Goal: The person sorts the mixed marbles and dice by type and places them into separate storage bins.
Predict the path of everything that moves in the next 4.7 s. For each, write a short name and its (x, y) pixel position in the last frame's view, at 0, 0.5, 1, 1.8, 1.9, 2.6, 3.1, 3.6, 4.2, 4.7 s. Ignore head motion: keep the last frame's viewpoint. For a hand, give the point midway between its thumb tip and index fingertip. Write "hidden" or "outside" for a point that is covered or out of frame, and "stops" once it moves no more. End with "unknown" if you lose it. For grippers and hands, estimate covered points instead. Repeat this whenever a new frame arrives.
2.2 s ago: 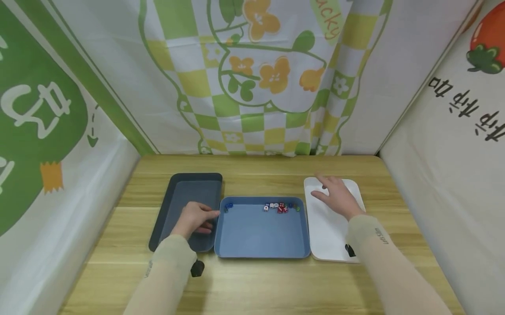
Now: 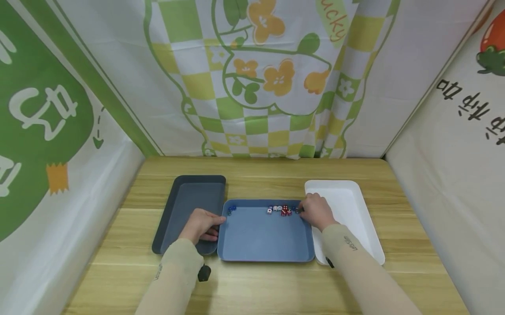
yellow-green glass marble: (301, 210) (300, 207) (319, 190) (327, 192) (326, 193) (321, 196) (320, 193) (302, 192) stops
right hand: (293, 212) (292, 208) (310, 190) (320, 191) (319, 192) (316, 196) (318, 193) (326, 178) (317, 174) (301, 185)

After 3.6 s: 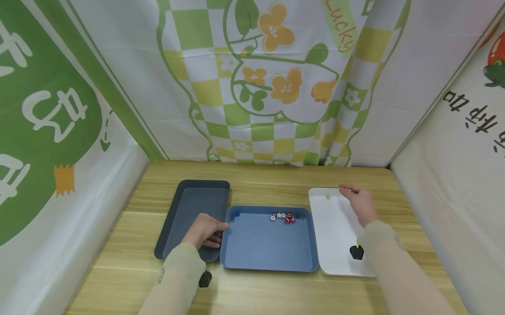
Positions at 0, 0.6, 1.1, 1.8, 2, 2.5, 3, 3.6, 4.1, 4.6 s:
reddish-brown glass marble: (302, 218) (302, 218) (302, 218) (302, 218) (302, 218) (302, 218) (302, 218) (303, 218) (303, 218) (310, 206)
right hand: (331, 185) (322, 181) (306, 192) (297, 208) (295, 211) (295, 216) (295, 218) (296, 219) (294, 220) (301, 204)

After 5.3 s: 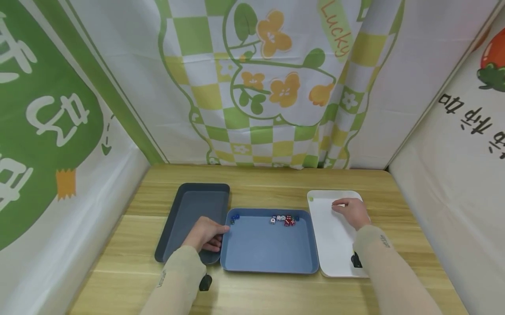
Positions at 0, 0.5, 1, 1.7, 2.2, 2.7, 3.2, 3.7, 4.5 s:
right hand: (323, 205) (325, 206) (323, 209) (321, 210) (321, 209) (327, 208) (321, 201) (308, 201) (293, 215)

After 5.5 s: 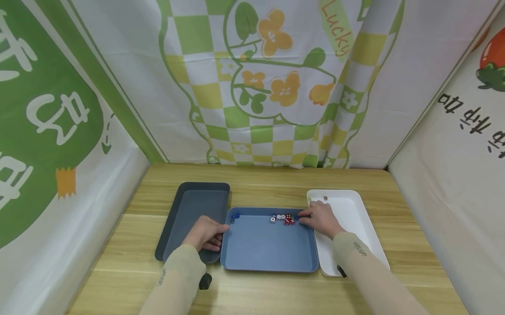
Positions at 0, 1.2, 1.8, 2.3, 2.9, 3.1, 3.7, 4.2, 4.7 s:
pale teal glass marble: (297, 219) (297, 219) (296, 219) (296, 220) (309, 207) (316, 205) (330, 204) (336, 205) (340, 205)
right hand: (290, 217) (287, 219) (289, 221) (290, 222) (301, 206) (308, 204) (321, 203) (328, 203) (331, 204)

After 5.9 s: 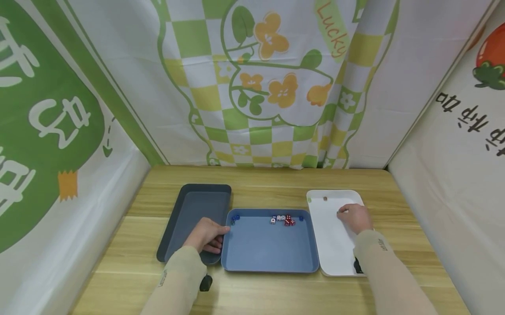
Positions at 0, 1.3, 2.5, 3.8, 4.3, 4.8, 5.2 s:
pale teal glass marble: (338, 214) (330, 206) hidden hidden hidden hidden hidden
right hand: (330, 213) (330, 202) (297, 203) (283, 214) (286, 215) (292, 220) (293, 220)

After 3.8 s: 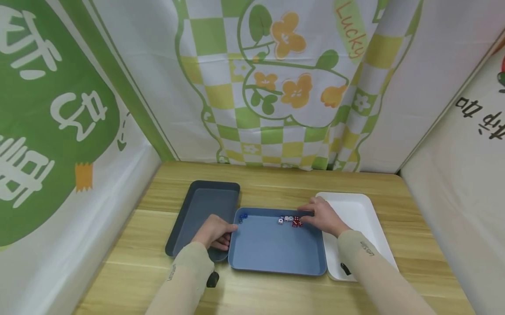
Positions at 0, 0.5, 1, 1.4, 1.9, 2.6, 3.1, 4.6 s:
blue glass marble: (309, 220) (309, 220) (309, 220) (310, 220) (310, 220) (310, 220) (311, 219) (339, 214)
right hand: (292, 214) (294, 216) (300, 221) (302, 221) (302, 220) (303, 222) (302, 220) (330, 213)

